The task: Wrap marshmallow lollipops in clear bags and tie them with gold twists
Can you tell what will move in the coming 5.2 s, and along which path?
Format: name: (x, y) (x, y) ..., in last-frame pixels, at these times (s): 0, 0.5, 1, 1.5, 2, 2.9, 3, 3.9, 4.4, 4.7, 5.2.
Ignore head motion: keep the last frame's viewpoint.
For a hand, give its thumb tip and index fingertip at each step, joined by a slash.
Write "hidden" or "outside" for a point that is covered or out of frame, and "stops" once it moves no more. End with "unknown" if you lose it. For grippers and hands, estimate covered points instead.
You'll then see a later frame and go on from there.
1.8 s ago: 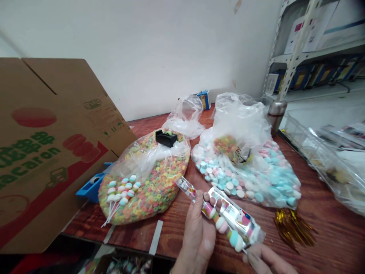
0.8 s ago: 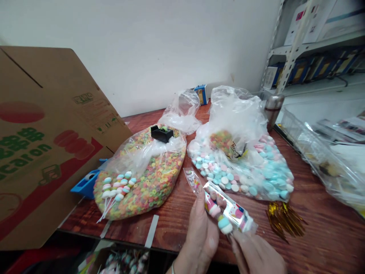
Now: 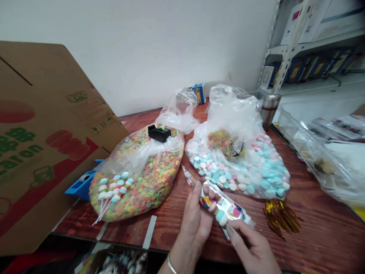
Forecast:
marshmallow lollipop: (213, 207) (214, 204) (213, 205) (215, 204) (217, 208) (216, 195) (215, 193) (210, 200) stops
clear printed wrapper bag: (200, 191) (202, 189) (204, 193) (206, 193) (209, 197) (212, 191) (213, 190) (208, 198) (213, 201) stops
left hand: (199, 183)/(202, 180) (207, 186)/(215, 194) (203, 183)/(205, 183) (206, 187)/(210, 186) (200, 182)/(209, 185) (217, 192)/(224, 191) (225, 198)/(232, 199) (208, 188)/(212, 186) (206, 187)/(212, 188) (210, 191)/(208, 186) (213, 193)/(219, 198)
right hand: (229, 231)/(227, 237) (228, 227)/(224, 231) (230, 222)/(228, 238) (234, 222)/(230, 237) (236, 236)/(233, 239) (233, 228)/(227, 228) (232, 222)/(228, 229) (237, 224)/(232, 241) (241, 226)/(236, 244) (243, 228)/(238, 247) (235, 233)/(233, 245)

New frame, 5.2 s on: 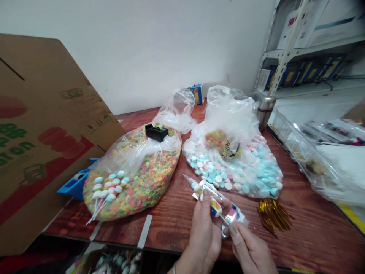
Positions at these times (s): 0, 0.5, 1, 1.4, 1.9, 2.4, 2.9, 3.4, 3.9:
marshmallow lollipop: (205, 196) (206, 190) (213, 191) (219, 205) (217, 186) (214, 183) (229, 186) (235, 190) (222, 183)
clear printed wrapper bag: (209, 200) (210, 193) (215, 193) (220, 208) (218, 189) (214, 185) (228, 187) (233, 191) (222, 185)
gold twist tie: hidden hidden hidden hidden hidden (289, 202) (289, 205) (225, 204) (220, 199)
left hand: (208, 192)/(215, 197) (224, 203)/(235, 203) (224, 205)/(229, 204) (235, 226)/(238, 217) (230, 203)/(226, 203) (224, 198)/(222, 197) (225, 197)/(225, 194) (217, 204)/(223, 192) (222, 196)/(222, 198)
right hand: (229, 231)/(227, 243) (230, 217)/(222, 208) (229, 210)/(222, 210) (233, 222)/(224, 236) (295, 210)/(290, 212) (302, 210)/(295, 212) (293, 215)/(287, 217) (228, 209)/(227, 217) (225, 205)/(221, 199)

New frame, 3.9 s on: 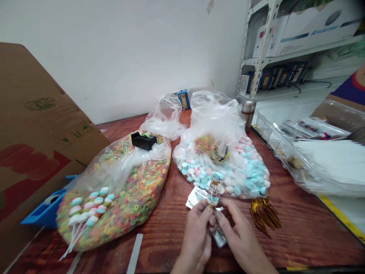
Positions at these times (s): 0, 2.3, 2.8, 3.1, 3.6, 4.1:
clear printed wrapper bag: hidden (213, 198) (224, 210) (220, 212) (217, 192) (201, 212)

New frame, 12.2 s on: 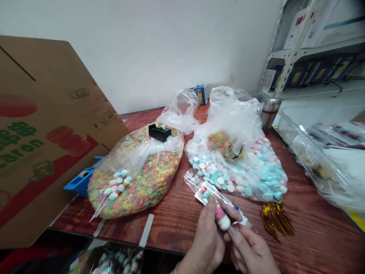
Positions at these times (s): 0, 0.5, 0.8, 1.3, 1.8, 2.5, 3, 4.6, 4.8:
clear printed wrapper bag: (205, 194) (216, 201) (213, 195) (208, 200) (213, 197) (209, 202) (204, 201) (224, 193) (224, 189)
marshmallow lollipop: (216, 208) (217, 203) (214, 197) (210, 205) (214, 200) (206, 200) (200, 199) (223, 191) (223, 188)
left hand: (208, 197)/(225, 206) (215, 196)/(224, 200) (216, 198)/(225, 202) (203, 185)/(208, 187) (210, 192)/(214, 189) (205, 189)/(211, 193) (200, 186)/(204, 190) (241, 217)/(238, 214) (238, 210)/(233, 210)
right hand: (232, 230)/(227, 243) (229, 225)/(221, 229) (232, 231)/(225, 230) (232, 234)/(232, 246) (233, 221)/(226, 233) (229, 227)/(225, 213) (231, 227)/(226, 218) (240, 215)/(222, 225) (268, 218)/(261, 221)

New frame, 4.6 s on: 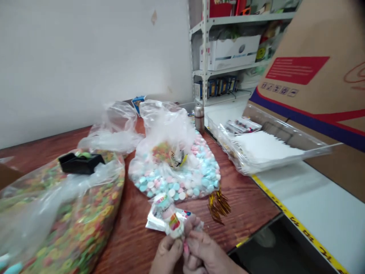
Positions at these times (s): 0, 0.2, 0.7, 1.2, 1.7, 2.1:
clear printed wrapper bag: (170, 216) (169, 212) (169, 208) (174, 207) stops
marshmallow lollipop: (169, 214) (168, 211) (168, 206) (174, 205) stops
left hand: (186, 237)/(186, 232) (183, 230)/(181, 230) (183, 222)/(181, 219) (187, 220)/(184, 218) stops
right hand: (185, 235)/(174, 256) (211, 218)/(209, 223) (232, 197)/(232, 203) (234, 198)/(231, 202) (233, 204)/(229, 205) (227, 198)/(226, 203)

